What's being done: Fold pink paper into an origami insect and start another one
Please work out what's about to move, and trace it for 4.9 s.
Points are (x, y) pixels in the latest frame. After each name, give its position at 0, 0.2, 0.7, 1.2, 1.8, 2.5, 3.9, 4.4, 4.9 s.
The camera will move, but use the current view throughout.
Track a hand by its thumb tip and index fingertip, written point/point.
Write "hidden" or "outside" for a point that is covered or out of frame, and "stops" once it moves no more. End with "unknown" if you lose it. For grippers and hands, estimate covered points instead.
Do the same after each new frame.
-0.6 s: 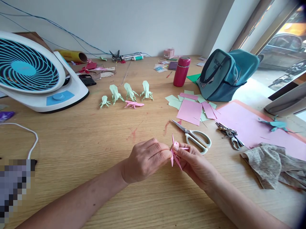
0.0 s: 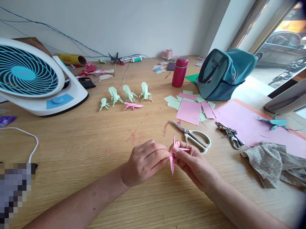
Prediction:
left hand: (169, 158)/(172, 158) (167, 157)/(171, 157) (166, 158)/(172, 158) (166, 158)/(172, 157) (167, 157)/(172, 158) (168, 156)/(171, 158) (170, 151)/(170, 146) (173, 153)/(172, 146) (174, 152)/(173, 145)

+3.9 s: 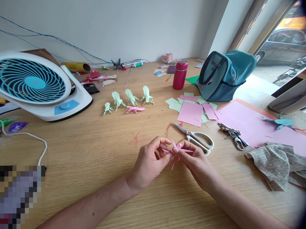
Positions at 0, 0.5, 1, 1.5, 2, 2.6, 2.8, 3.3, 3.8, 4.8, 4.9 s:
left hand: (173, 153)/(172, 148) (176, 155)/(174, 148) (177, 153)/(175, 147) (177, 161)/(177, 165) (181, 164)/(180, 166) (181, 164)/(177, 170) (181, 162)/(178, 167) (177, 162)/(169, 167) (179, 162)/(174, 169) stops
right hand: (173, 150)/(177, 153) (174, 151)/(177, 153) (176, 155)/(178, 152) (174, 158)/(178, 157) (172, 161)/(179, 158) (172, 163)/(177, 158) (174, 161)/(178, 157) stops

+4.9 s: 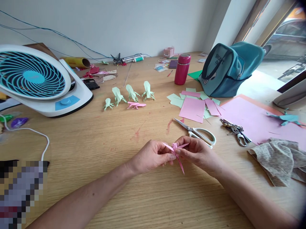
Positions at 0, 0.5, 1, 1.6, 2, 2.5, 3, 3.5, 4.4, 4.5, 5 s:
partly folded pink origami insect: (175, 149) (175, 148) (173, 147) (173, 147) (171, 145) (172, 144) (171, 145) (168, 142) stops
left hand: (180, 156)/(174, 163) (178, 160)/(175, 162) (176, 153)/(170, 157) (176, 152)/(170, 155) (175, 149)/(170, 154) (174, 147)/(173, 151) (176, 153)/(174, 150) (176, 146)/(172, 149) (176, 150)/(175, 150) (175, 151)/(175, 150) (177, 149)/(175, 147)
right hand: (175, 154)/(175, 150) (175, 151)/(174, 149) (175, 151)/(173, 147) (171, 151)/(173, 148) (172, 149)/(172, 145) (173, 148)/(174, 145) (172, 150)/(174, 147) (172, 151)/(172, 148) (170, 148)/(175, 152) stops

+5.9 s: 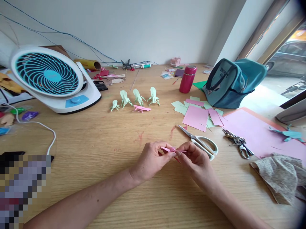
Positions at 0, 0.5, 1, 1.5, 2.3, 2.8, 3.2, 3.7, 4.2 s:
partly folded pink origami insect: (173, 150) (172, 150) (173, 151) (174, 155) (174, 156) (175, 153) (177, 153) (176, 154) (173, 157)
left hand: (178, 153)/(176, 154) (179, 153)/(177, 155) (183, 155)/(178, 157) (178, 149)/(179, 160) (182, 155)/(178, 161) (180, 156)/(182, 156) (174, 154)/(180, 153) (173, 153)/(177, 154) (178, 157)/(180, 159)

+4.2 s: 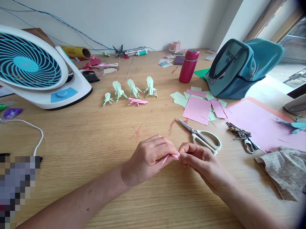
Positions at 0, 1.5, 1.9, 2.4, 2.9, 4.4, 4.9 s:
left hand: (178, 157)/(181, 159) (179, 163)/(183, 166) (181, 163)/(181, 163) (181, 161)/(179, 160) (180, 163)/(179, 162) (179, 156)/(176, 158) (179, 159)/(177, 159)
right hand: (178, 154)/(180, 159) (181, 164)/(182, 164) (180, 164)/(183, 159) (177, 158)/(182, 158) (177, 162)/(182, 159) (179, 155)/(181, 157) (179, 158)/(182, 154)

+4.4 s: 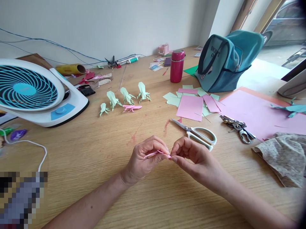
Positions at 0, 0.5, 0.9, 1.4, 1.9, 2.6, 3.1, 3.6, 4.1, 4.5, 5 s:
partly folded pink origami insect: (162, 153) (161, 155) (161, 156) (162, 155) (159, 153) (166, 153) (171, 156) (171, 157) (171, 155) stops
left hand: (170, 156)/(168, 158) (171, 159)/(169, 159) (170, 158)/(171, 159) (172, 158)/(170, 159) (169, 154)/(169, 156) (171, 157)/(175, 152) (171, 157)/(173, 158) (171, 158)/(172, 159) (171, 156)/(172, 159) (168, 155)/(169, 159) (169, 154)/(172, 157)
right hand: (170, 155)/(173, 157) (169, 159)/(174, 154) (170, 154)/(174, 153) (174, 156)/(176, 156) (169, 154)/(175, 148) (177, 154)/(176, 148) (173, 154)/(176, 149) (174, 156)/(178, 154) (176, 156)/(177, 154) (172, 155)/(173, 145) (173, 153)/(174, 146)

